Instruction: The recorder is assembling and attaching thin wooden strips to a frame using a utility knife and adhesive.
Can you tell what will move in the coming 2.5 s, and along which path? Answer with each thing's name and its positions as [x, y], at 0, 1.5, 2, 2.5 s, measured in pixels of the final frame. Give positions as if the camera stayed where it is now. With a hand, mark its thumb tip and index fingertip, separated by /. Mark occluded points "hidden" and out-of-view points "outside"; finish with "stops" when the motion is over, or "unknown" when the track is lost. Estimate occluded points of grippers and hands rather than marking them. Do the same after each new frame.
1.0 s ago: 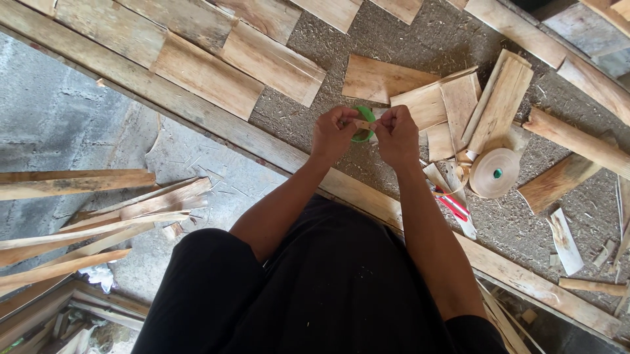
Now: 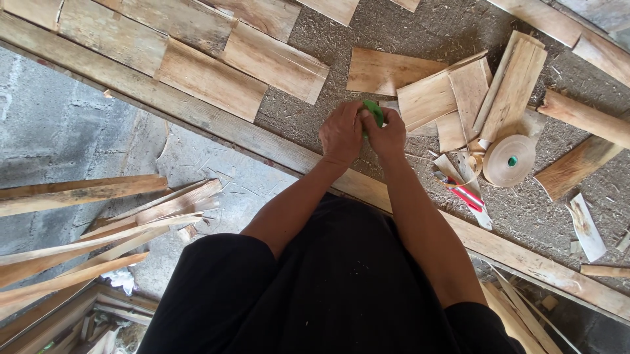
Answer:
small strip of brown paper tape: hidden [371, 127] [442, 146] [498, 146]
left hand: [358, 114]/[359, 104] [368, 128]/[363, 104] [438, 145]/[433, 121] [495, 142]/[488, 121]
right hand: [365, 112]/[376, 110] [392, 126]/[392, 115] [452, 147]/[448, 144] [508, 147]/[504, 150]

